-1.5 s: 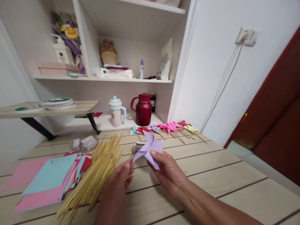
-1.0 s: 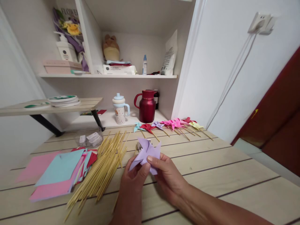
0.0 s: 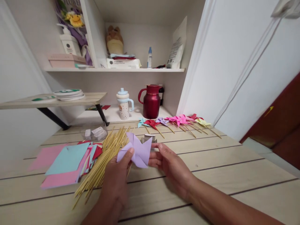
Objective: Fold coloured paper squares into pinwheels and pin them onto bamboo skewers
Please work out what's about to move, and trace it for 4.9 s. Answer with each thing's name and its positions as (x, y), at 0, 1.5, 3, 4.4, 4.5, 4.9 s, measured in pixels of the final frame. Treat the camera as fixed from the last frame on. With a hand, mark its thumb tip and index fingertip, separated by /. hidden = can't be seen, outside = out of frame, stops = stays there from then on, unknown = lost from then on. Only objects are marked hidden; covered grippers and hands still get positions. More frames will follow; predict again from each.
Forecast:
lilac paper pinwheel: (136, 151) (141, 153) (146, 152) (151, 155) stops
left hand: (135, 148)/(133, 147) (138, 150)/(139, 151) (146, 154)/(146, 152) (149, 157)/(150, 161) (149, 157)/(150, 161) (149, 155)/(150, 155)
right hand: (157, 145)/(152, 147) (149, 163)/(149, 164) (150, 159)/(157, 167) (151, 163)/(153, 161) (152, 162)/(154, 162) (151, 161)/(150, 159)

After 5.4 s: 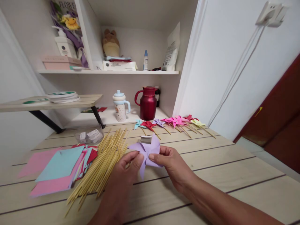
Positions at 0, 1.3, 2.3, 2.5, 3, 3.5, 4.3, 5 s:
lilac paper pinwheel: (146, 153) (143, 158) (142, 159) (144, 161) (150, 169) (149, 167) (143, 161) (144, 161)
left hand: (143, 154)/(144, 152) (145, 160)/(143, 169) (142, 159)/(143, 167) (145, 162)/(145, 170) (149, 170)/(150, 177) (149, 167)/(152, 171) (143, 161)/(143, 170) (145, 162)/(146, 166)
right hand: (149, 157)/(147, 155) (145, 162)/(145, 162) (151, 151)/(149, 157) (151, 149)/(148, 156) (145, 161)/(150, 165) (147, 159)/(152, 164) (146, 161)/(143, 161) (145, 164)/(143, 162)

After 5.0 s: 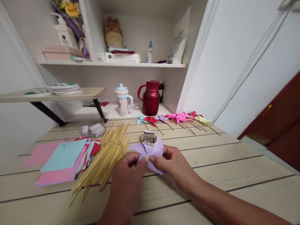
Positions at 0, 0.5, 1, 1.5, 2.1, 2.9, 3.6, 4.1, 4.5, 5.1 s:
lilac paper pinwheel: (148, 156) (152, 151) (150, 154) (150, 154) (150, 154) (149, 154) (141, 150) (129, 141) (126, 140) (124, 140)
left hand: (149, 156)/(150, 161) (149, 153)/(143, 148) (150, 154)/(150, 153) (150, 155)/(151, 156) (149, 155)/(145, 153) (150, 155)/(150, 158) (138, 151)/(138, 151) (128, 144)/(128, 144) (124, 142)/(123, 142) (123, 143)/(123, 143)
right hand: (149, 159)/(147, 157) (153, 152)/(152, 152) (151, 155)/(149, 154) (152, 156)/(150, 154) (152, 156)/(150, 154) (151, 157)/(149, 155) (165, 132)/(161, 136) (163, 133)/(163, 133) (153, 138)/(150, 140) (148, 138)/(145, 141)

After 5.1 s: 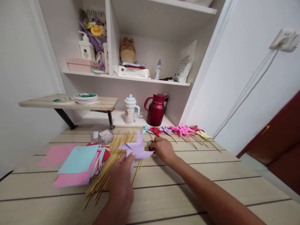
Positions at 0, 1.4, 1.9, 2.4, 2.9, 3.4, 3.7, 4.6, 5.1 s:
lilac paper pinwheel: (136, 150) (138, 152) (138, 151) (138, 150) (139, 153) (143, 154) (144, 154) (145, 155) (146, 156)
silver thumbtack: hidden hidden hidden (156, 156) (154, 174) (159, 172) (159, 173) hidden hidden
left hand: (136, 152)/(135, 153) (137, 153)/(137, 155) (139, 154)/(136, 155) (139, 154)/(137, 154) (141, 156)/(139, 154) (145, 158)/(142, 155) (146, 158)/(143, 156) (148, 159)/(144, 157) (149, 159)/(144, 159)
right hand: (154, 148)/(151, 151) (154, 151)/(151, 153) (158, 146)/(157, 148) (158, 158)/(156, 159) (157, 174)/(155, 176) (162, 171)/(158, 171) (161, 175)/(158, 171) (161, 174)/(158, 174) (161, 175)/(159, 174)

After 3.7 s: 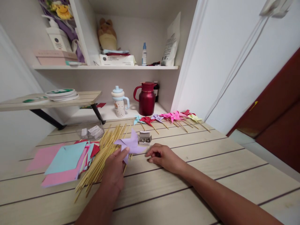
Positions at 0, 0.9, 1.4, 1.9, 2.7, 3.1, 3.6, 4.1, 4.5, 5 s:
lilac paper pinwheel: (131, 145) (131, 146) (132, 146) (132, 147) (132, 147) (135, 146) (137, 146) (140, 147) (134, 145) (142, 148)
silver thumbtack: (148, 160) hidden hidden hidden (148, 160) (158, 142) (148, 154) (146, 156) (152, 147) (146, 156)
left hand: (132, 148)/(130, 147) (133, 149)/(131, 148) (134, 149)/(131, 149) (134, 149)/(131, 150) (134, 149)/(132, 149) (135, 148)/(134, 147) (136, 148)/(135, 147) (138, 150)/(137, 148) (133, 148)/(132, 148) (141, 151)/(141, 151)
right hand: (150, 161)/(147, 159) (150, 161)/(148, 161) (151, 161)/(148, 161) (151, 160)/(149, 161) (151, 159)/(150, 161) (159, 143)/(161, 145) (148, 153)/(149, 154) (146, 155)/(147, 157) (154, 146)/(153, 149) (146, 154)/(148, 157)

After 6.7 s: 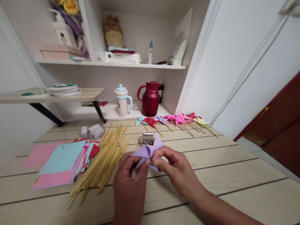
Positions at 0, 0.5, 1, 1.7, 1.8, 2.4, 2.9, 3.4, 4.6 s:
lilac paper pinwheel: (149, 156) (148, 155) (149, 154) (150, 156) (151, 157) (152, 157) (153, 158) (152, 156) (157, 163)
left hand: (148, 160)/(145, 163) (147, 161)/(146, 164) (148, 160)/(145, 163) (148, 162)/(149, 165) (148, 162)/(149, 165) (147, 163)/(151, 165) (147, 163)/(152, 164) (151, 159)/(151, 162) (147, 163)/(154, 162)
right hand: (153, 161)/(155, 164) (152, 159)/(154, 161) (153, 158)/(159, 148) (154, 159)/(159, 139) (154, 159)/(160, 139) (155, 160)/(161, 141) (156, 160)/(161, 141) (155, 158)/(161, 137) (160, 162)/(162, 163)

